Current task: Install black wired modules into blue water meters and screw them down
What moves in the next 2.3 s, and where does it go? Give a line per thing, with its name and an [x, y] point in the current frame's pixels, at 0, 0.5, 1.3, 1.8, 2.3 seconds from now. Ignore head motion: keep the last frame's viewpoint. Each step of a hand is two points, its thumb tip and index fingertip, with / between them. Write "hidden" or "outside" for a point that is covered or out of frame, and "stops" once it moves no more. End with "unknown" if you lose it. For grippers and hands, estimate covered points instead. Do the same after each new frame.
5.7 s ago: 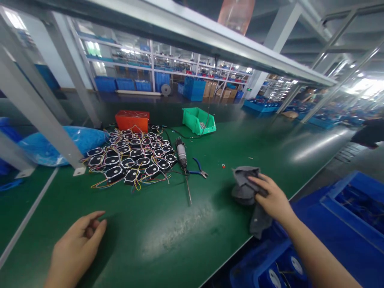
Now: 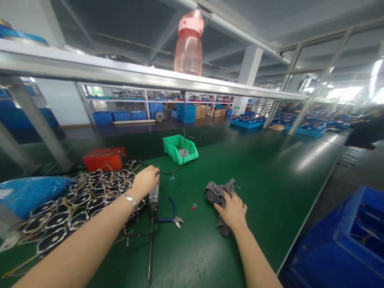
gray cloth rag: [220, 200] [220, 198] [167, 159] [196, 194] [240, 191]
left hand: [158, 174]/[158, 174] [174, 176]/[171, 172] [153, 162]/[154, 157] [158, 171]/[157, 168] [160, 188]/[154, 186]
right hand: [217, 204]/[222, 192] [220, 206]/[222, 189] [157, 167]/[161, 164] [205, 194]/[196, 192] [251, 198]/[246, 184]

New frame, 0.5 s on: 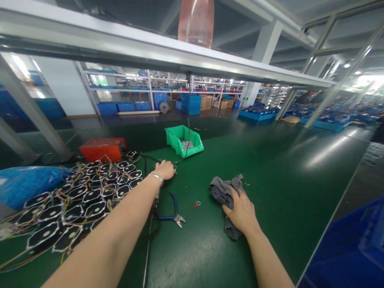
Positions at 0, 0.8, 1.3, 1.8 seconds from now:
gray cloth rag: [227, 196] [169, 151] [200, 190] [251, 190]
left hand: [176, 169]/[173, 165] [153, 154]/[155, 149] [158, 164]/[157, 161] [160, 183]/[154, 180]
right hand: [226, 204]/[229, 186] [157, 159]/[162, 156] [210, 191]/[199, 188] [264, 199]/[259, 182]

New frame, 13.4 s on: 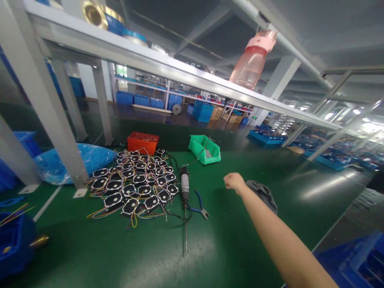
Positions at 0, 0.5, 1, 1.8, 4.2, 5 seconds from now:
blue water meter: [15, 246] [15, 246] [15, 246] [15, 246] [92, 267] outside

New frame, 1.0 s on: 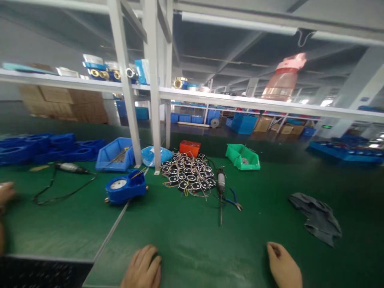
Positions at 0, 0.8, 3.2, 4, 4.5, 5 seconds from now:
blue water meter: [126, 187] [126, 187] [166, 208] [173, 218] [175, 222] [177, 224]
right hand: [269, 243]/[267, 245] [265, 245]/[268, 246] [267, 245]/[269, 250] [227, 201]/[227, 198] [226, 206]/[234, 197] unknown

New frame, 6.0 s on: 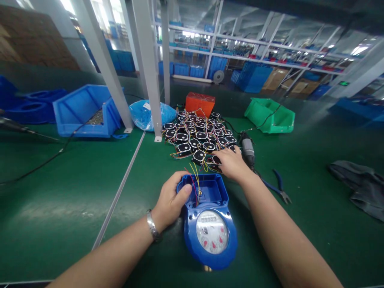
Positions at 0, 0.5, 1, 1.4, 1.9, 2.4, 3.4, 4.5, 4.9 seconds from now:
black wired module: [227, 152] [224, 150] [224, 145] [231, 157] [228, 167] [222, 180] [213, 176] [217, 176] [204, 186]
left hand: [190, 183]/[191, 178] [174, 166]/[185, 169] [182, 158]/[182, 152] [203, 152]/[204, 153] [210, 191]/[185, 192] [191, 183]/[188, 191] [184, 187]/[187, 187] [182, 187]/[188, 187] [193, 205]/[196, 190]
right hand: [221, 163]/[213, 155] [221, 154]/[221, 147] [221, 152]/[226, 146] [225, 167]/[231, 159] [228, 178]/[233, 171] [222, 190]/[223, 185] [215, 187]/[208, 176] [216, 186]/[210, 175] [205, 198]/[203, 183]

